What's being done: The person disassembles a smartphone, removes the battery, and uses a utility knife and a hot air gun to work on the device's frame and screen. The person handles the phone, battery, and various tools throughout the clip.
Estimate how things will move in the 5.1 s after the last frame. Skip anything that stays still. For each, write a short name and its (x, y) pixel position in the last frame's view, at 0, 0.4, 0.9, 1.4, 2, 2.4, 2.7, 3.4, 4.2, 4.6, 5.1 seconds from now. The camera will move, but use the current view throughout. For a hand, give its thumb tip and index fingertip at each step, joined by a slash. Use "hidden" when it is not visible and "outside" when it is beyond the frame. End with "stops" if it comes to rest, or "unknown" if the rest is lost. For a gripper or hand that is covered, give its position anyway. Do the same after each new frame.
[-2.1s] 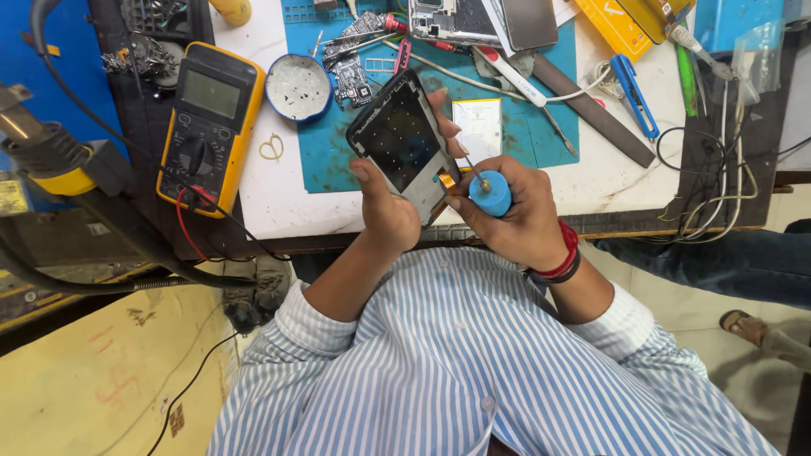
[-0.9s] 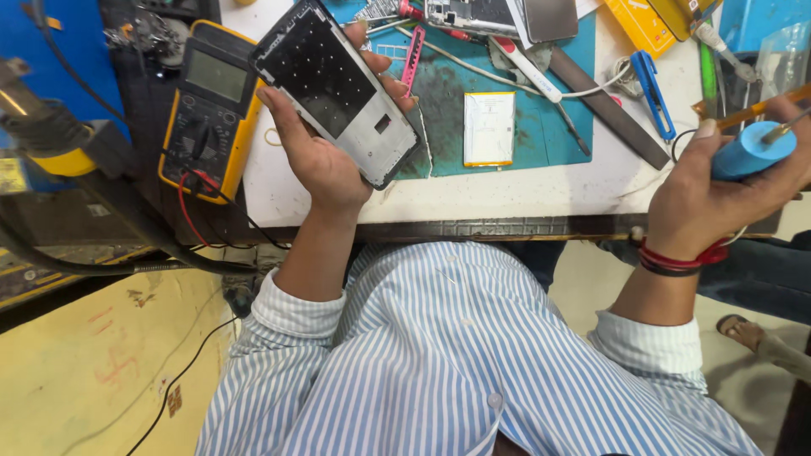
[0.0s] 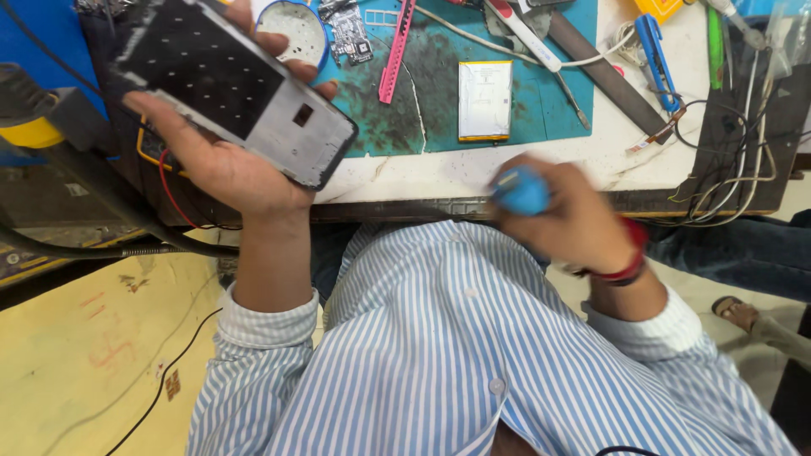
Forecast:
black and silver phone frame: (234, 86) (378, 84) (416, 79) (418, 79) (420, 78) (425, 78) (429, 79) (436, 88) (427, 82) (414, 72) (376, 61)
blue rotary glue remover tool: (522, 191) (605, 152) (542, 187) (535, 191) (523, 191) (517, 190) (514, 191) (514, 190) (529, 188) (531, 187) (501, 197)
left hand: (133, 107)/(241, 40) (310, 30)/(418, 35) (369, 12)/(458, 39) (374, 16)/(462, 42) (377, 14)/(464, 39) (381, 14)/(468, 41) (385, 14)/(475, 43) (396, 22)/(482, 50) (384, 15)/(470, 44) (361, 7)/(454, 26) (274, 29)/outside
right hand: (499, 219)/(497, 191) (585, 177)/(613, 123) (542, 208)/(539, 164) (531, 209)/(530, 170) (516, 211)/(520, 169) (508, 210)/(513, 170) (502, 210)/(509, 170) (506, 210)/(510, 169) (528, 207)/(526, 167) (529, 204)/(529, 165) (490, 214)/(500, 174)

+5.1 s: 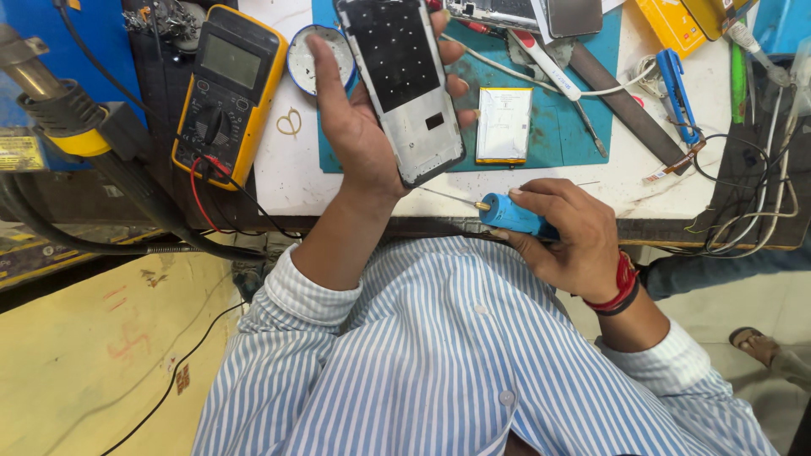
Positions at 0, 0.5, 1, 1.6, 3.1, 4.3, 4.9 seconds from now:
black and silver phone frame: (400, 84) (358, 75) (351, 73) (365, 84) (401, 107) (413, 111) (418, 114)
blue rotary glue remover tool: (516, 218) (498, 239) (491, 240) (479, 235) (464, 228) (460, 226) (461, 232)
left hand: (307, 52)/(431, 25) (252, 101)/(361, 15) (241, 116)/(343, 16) (252, 141)/(367, 23) (336, 121)/(418, 51) (357, 135)/(427, 57) (380, 159)/(433, 58)
right hand: (503, 234)/(516, 195) (480, 259)/(499, 216) (470, 260)/(488, 216) (459, 259)/(476, 216) (449, 253)/(463, 208) (445, 252)/(459, 205) (450, 262)/(460, 211)

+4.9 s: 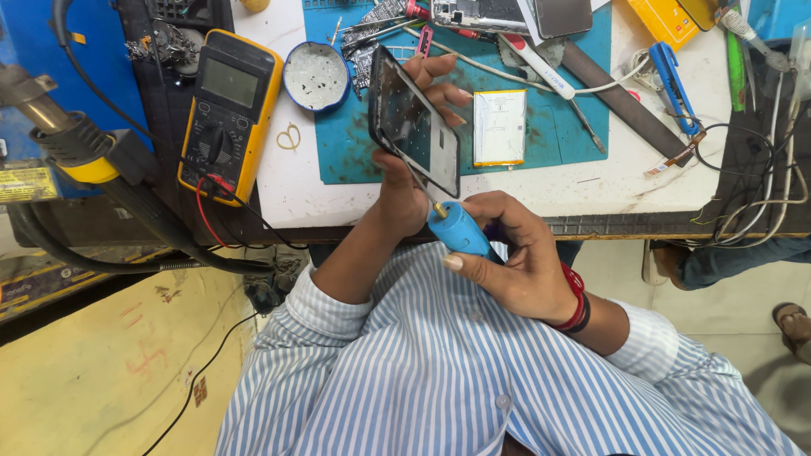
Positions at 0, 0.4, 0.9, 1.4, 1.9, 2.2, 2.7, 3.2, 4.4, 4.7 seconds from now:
black and silver phone frame: (413, 122) (406, 114) (395, 119) (419, 94) (423, 97) (439, 100) (435, 95) (419, 77) (389, 68) (387, 69)
blue rotary glue remover tool: (463, 236) (467, 246) (480, 258) (488, 259) (489, 252) (484, 247) (477, 249) (473, 250) (460, 271) (445, 279)
left hand: (377, 168)/(425, 66) (393, 174)/(406, 57) (425, 192)/(366, 64) (452, 173)/(371, 84) (458, 178)/(387, 94) (464, 180)/(404, 101) (468, 162)/(409, 97) (464, 130)/(394, 90) (436, 105)/(373, 99) (433, 103)/(372, 101)
right hand: (453, 265)/(461, 215) (456, 277)/(463, 225) (470, 290)/(471, 239) (473, 289)/(478, 241) (474, 280)/(481, 234) (470, 274)/(478, 229) (464, 277)/(471, 231) (461, 275)/(466, 229) (458, 256)/(436, 235) (448, 251)/(420, 235)

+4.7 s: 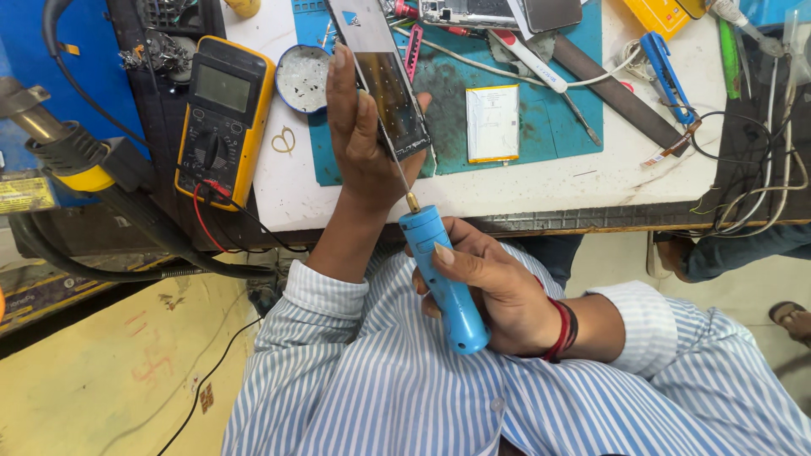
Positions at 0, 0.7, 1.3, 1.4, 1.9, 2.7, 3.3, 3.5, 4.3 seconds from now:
black and silver phone frame: (379, 70) (401, 71) (416, 62) (417, 61) (457, 79) (392, 84) (419, 151) (420, 166) (420, 152)
blue rotary glue remover tool: (444, 277) (449, 258) (461, 249) (464, 247) (567, 228) (548, 219) (574, 168) (583, 147) (559, 187)
left hand: (427, 102)/(364, 101) (445, 118)/(402, 120) (451, 132)/(435, 129) (452, 138)/(440, 134) (445, 152)/(443, 156) (348, 114)/(333, 82) (425, 105)/(434, 88) (431, 122)/(450, 115) (428, 106)/(444, 98)
right hand: (445, 249)/(418, 234) (454, 223)/(424, 206) (474, 208)/(431, 199) (479, 206)/(435, 197) (595, 175)/(514, 183) (577, 190)/(527, 177) (552, 179)/(580, 142) (559, 156)/(588, 126) (549, 193)/(563, 168)

